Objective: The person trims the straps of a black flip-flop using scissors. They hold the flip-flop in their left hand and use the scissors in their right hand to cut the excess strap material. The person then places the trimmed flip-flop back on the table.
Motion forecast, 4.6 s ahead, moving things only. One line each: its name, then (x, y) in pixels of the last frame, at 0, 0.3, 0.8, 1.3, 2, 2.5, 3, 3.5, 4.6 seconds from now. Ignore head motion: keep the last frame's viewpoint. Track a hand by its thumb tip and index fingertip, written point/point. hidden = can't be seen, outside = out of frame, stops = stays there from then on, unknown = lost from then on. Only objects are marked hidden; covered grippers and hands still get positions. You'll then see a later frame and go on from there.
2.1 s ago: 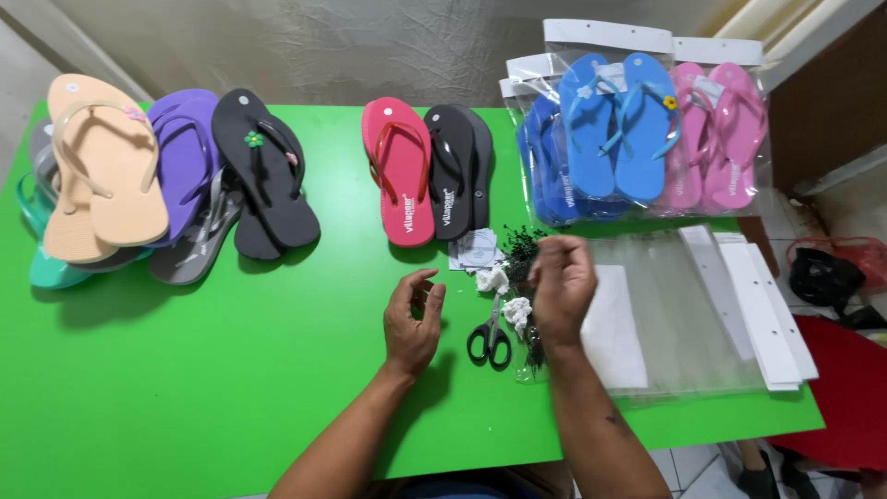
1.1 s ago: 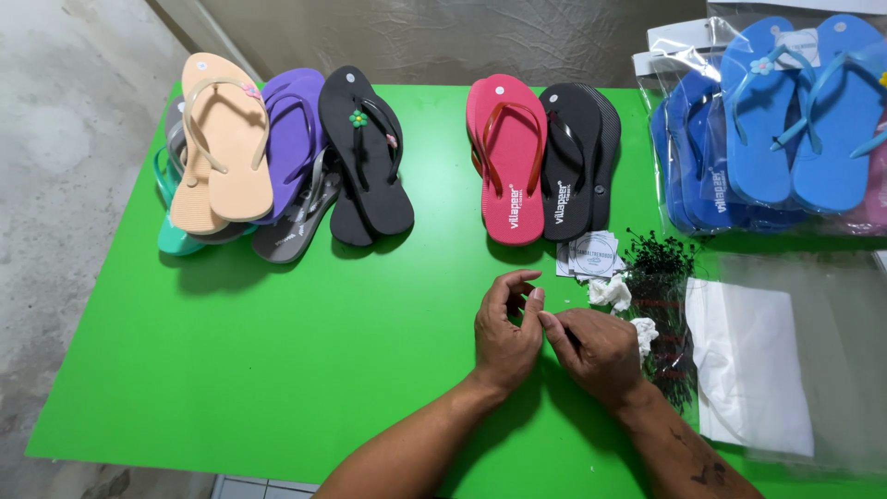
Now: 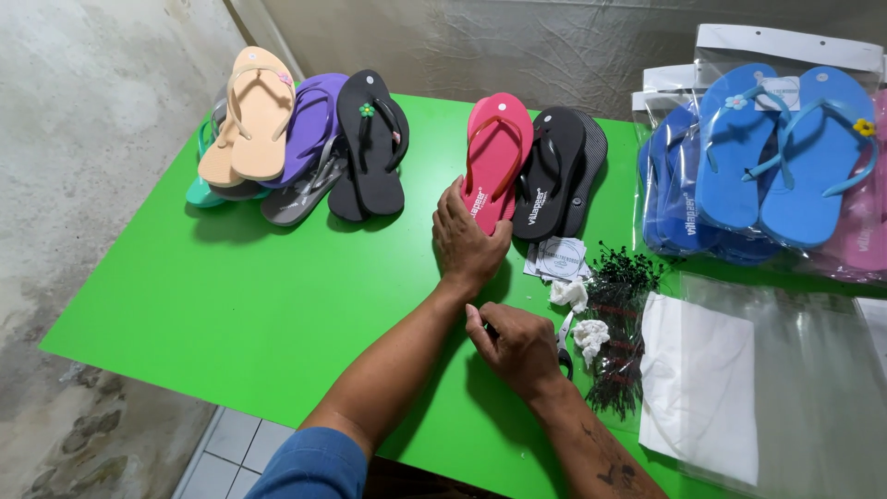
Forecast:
black flip-flop with white logo: (549, 173) (549, 173) (549, 173) (549, 173) (510, 147) (503, 253) (466, 265) (453, 268) (430, 289)
pair of red flip-flops: (495, 161) (495, 157) (486, 148) (427, 157) stops
black-handled scissors: (563, 344) (563, 344) (563, 344) (563, 344) hidden hidden hidden hidden (529, 344)
left hand: (502, 222)/(459, 178) (505, 213)/(457, 165) (490, 210)/(453, 154) (517, 193)/(484, 162) (509, 205)/(466, 159) (434, 244)/(446, 209) (438, 226)/(449, 212) (422, 225)/(435, 221) (413, 230)/(404, 200)
right hand: (469, 311)/(487, 334) (460, 310)/(477, 335) (464, 311)/(480, 332) (464, 311)/(480, 331) (487, 299)/(493, 320) (492, 288)/(494, 276) (462, 308)/(463, 281) (457, 315)/(478, 279) (514, 368)/(535, 356)

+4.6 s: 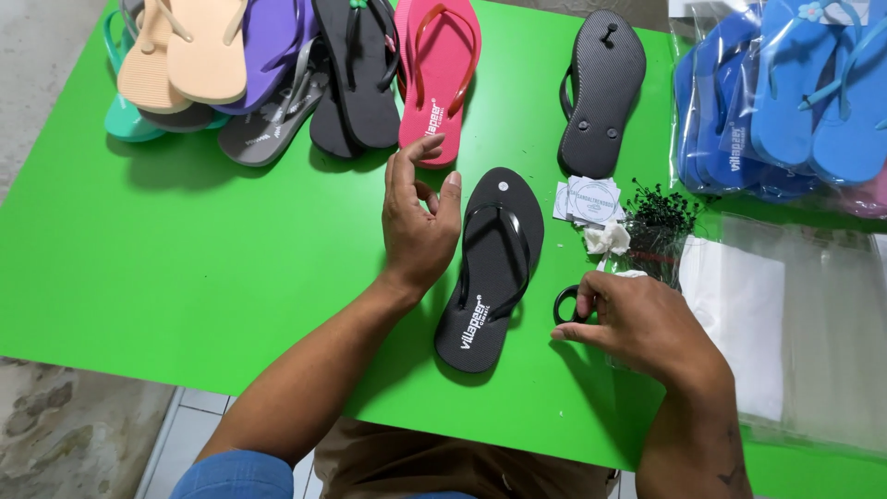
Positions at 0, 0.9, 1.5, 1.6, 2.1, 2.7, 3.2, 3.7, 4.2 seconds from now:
black-handled scissors: (571, 302) (658, 222) (622, 263) (613, 274) (593, 313) (570, 324) (600, 234) (561, 218) (579, 257)
crumpled white tissue: (606, 238) (583, 143) (570, 239) (565, 272) (568, 323) stops
left hand: (449, 177)/(438, 137) (510, 222)/(508, 214) (564, 287)/(558, 195) (564, 290)/(579, 242) (568, 291)/(582, 257) (582, 311)/(583, 278) (520, 224)/(560, 225) (545, 245)/(555, 229) (559, 259)/(578, 245)
right hand: (566, 333)/(587, 319) (739, 255)/(745, 268) (720, 260)/(719, 280) (707, 259)/(705, 283) (648, 273)/(669, 296) (618, 288)/(630, 307) (699, 239)/(688, 257) (583, 244)/(596, 237) (549, 260)/(565, 248)

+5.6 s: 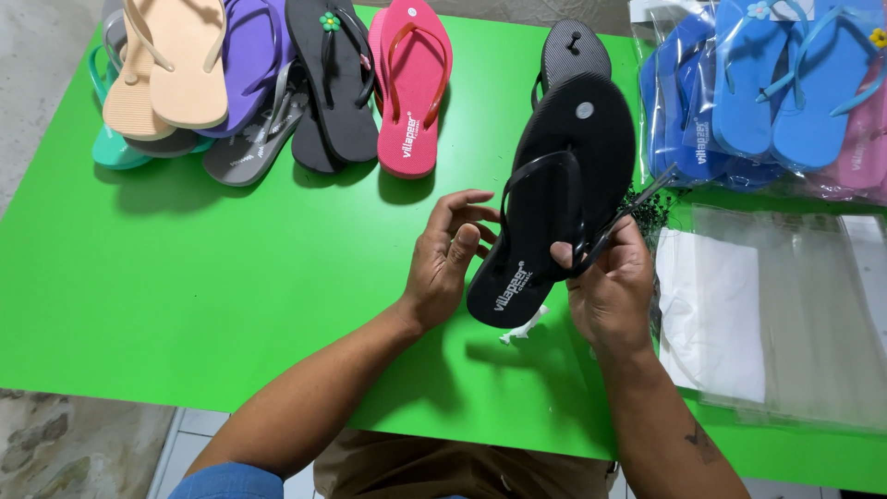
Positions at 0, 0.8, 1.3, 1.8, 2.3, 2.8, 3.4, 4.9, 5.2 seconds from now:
black flip-flop with white logo: (557, 197) (460, 162) (439, 149) (419, 142) (422, 141) (431, 146) (455, 154) (512, 252) (522, 255)
black-handled scissors: (618, 219) (620, 248) (511, 272) (562, 234) (507, 288) (501, 378) (596, 326) (623, 229) (647, 233)
crumpled white tissue: (524, 324) (524, 324) (524, 324) (524, 324) (506, 359) (479, 452) hidden hidden hidden
crumpled white tissue: hidden (602, 287) (499, 286) (509, 278) (488, 343) (472, 446) hidden hidden hidden
left hand: (473, 225)/(487, 193) (446, 188)/(443, 174) (426, 176)/(423, 170) (412, 170)/(405, 165) (415, 173)/(407, 165) (420, 178)/(413, 169) (444, 189)/(430, 172) (535, 276)/(513, 188) (550, 293)/(510, 183)
right hand: (553, 244)/(586, 226) (623, 276)/(646, 247) (524, 311)/(530, 278) (561, 270)/(580, 246) (491, 326)/(492, 308) (487, 423)/(471, 394) (574, 344)/(579, 345) (577, 248)/(580, 231) (591, 242)/(585, 229)

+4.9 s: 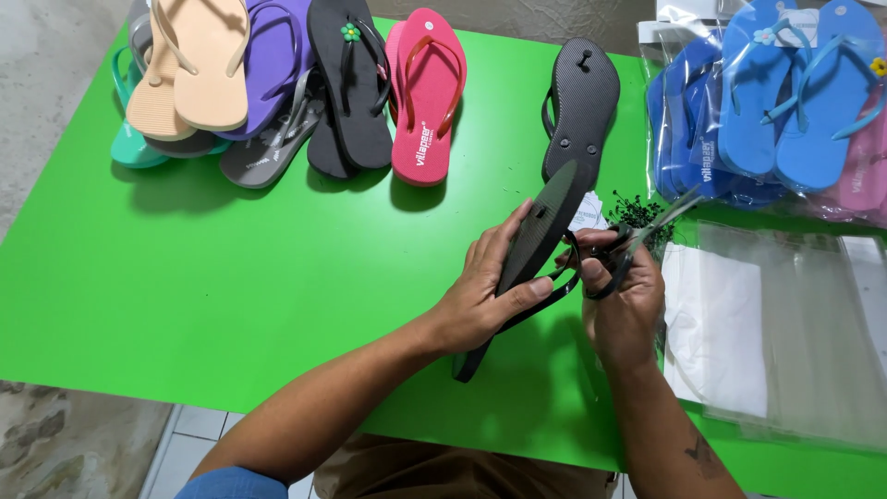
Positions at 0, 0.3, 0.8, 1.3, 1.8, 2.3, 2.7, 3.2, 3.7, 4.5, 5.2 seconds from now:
black flip-flop with white logo: (527, 261) (536, 264) (525, 285) (523, 286) (515, 288) (566, 193) (550, 154) (556, 152) (569, 163) (552, 147) (552, 146)
black-handled scissors: (633, 241) (657, 246) (657, 240) (644, 257) (636, 242) (708, 154) (649, 180) (619, 200) (612, 209) (611, 189) (584, 194)
left hand: (550, 285)/(528, 199) (564, 302)/(526, 194) (523, 256)/(544, 237) (537, 252)/(536, 243) (513, 236)/(523, 247) (578, 152)/(581, 154) (542, 146)/(549, 134) (549, 151)/(555, 143) (559, 161)/(565, 152) (544, 141)/(545, 129) (543, 141)/(542, 127)
right hand: (588, 258)/(591, 242) (602, 253)/(595, 241) (583, 242)/(600, 220) (581, 253)/(603, 233) (571, 247)/(591, 228) (667, 178)/(683, 206) (645, 217)/(683, 219) (616, 246)/(664, 230) (609, 259)/(671, 237) (599, 232)/(641, 234) (575, 239)/(625, 237)

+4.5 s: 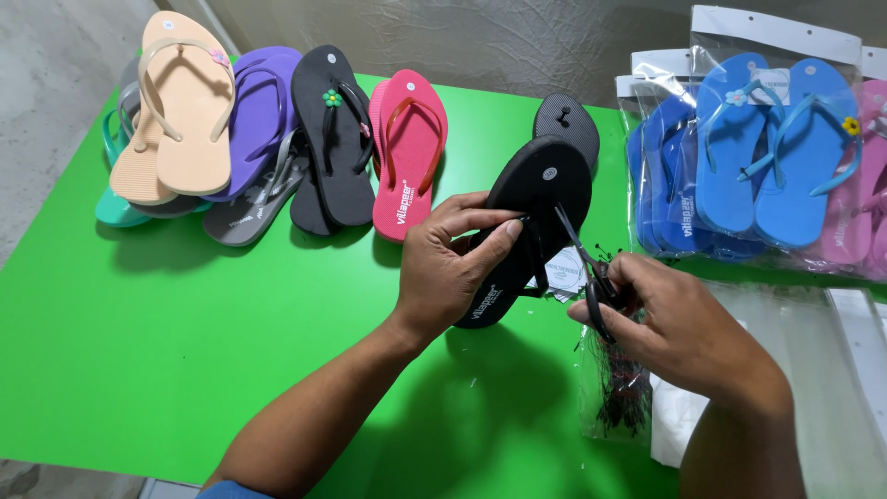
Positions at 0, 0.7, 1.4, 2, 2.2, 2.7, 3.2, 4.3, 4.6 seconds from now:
black flip-flop with white logo: (524, 233) (524, 232) (549, 281) (559, 302) (557, 296) (572, 322) (556, 256) (519, 200) (523, 204)
black-handled scissors: (588, 266) (562, 269) (648, 216) (648, 210) (642, 212) (628, 224) (742, 212) (568, 279) (542, 277)
left hand: (515, 227)/(516, 214) (514, 228)/(513, 212) (504, 210)/(513, 227) (508, 217)/(493, 202) (528, 240)/(529, 221) (528, 309)/(532, 245) (528, 248)/(501, 231) (479, 237)/(478, 180) (480, 243)/(479, 175)
right hand: (576, 311)/(620, 312) (554, 316)/(604, 315) (605, 250)/(639, 230) (608, 250)/(627, 228) (602, 253)/(628, 229) (591, 271)/(613, 243) (659, 257)/(683, 233) (589, 324)/(571, 342) (566, 296)/(544, 341)

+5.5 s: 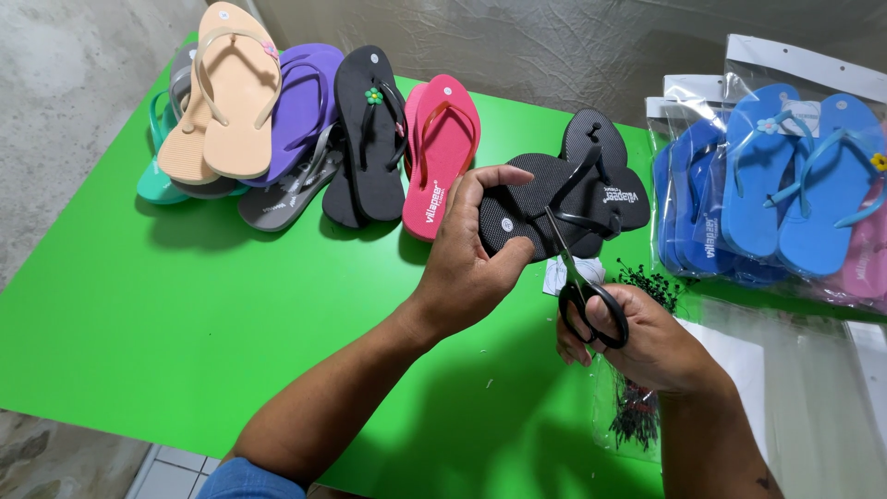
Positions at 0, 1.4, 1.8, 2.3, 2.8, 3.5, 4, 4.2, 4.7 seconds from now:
black flip-flop with white logo: (561, 205) (564, 203) (565, 202) (565, 204) (566, 203) (658, 199) (594, 261) (597, 283) (565, 227)
black-handled scissors: (574, 274) (575, 277) (582, 270) (574, 276) (574, 274) (719, 244) (712, 242) (830, 250) (646, 286)
left hand: (514, 246)/(522, 178) (512, 242)/(517, 176) (514, 241)/(516, 176) (515, 242)/(518, 178) (514, 241)/(517, 178) (594, 284)/(568, 244) (600, 330)/(606, 315) (597, 298)/(597, 284) (554, 231)/(555, 223)
right hand: (588, 295)/(582, 339) (596, 294)/(582, 341) (605, 293)/(589, 337) (604, 295)/(579, 342) (595, 297)/(586, 341) (643, 265)/(685, 250) (644, 281)/(673, 258) (735, 242)/(754, 253) (639, 332)/(683, 349)

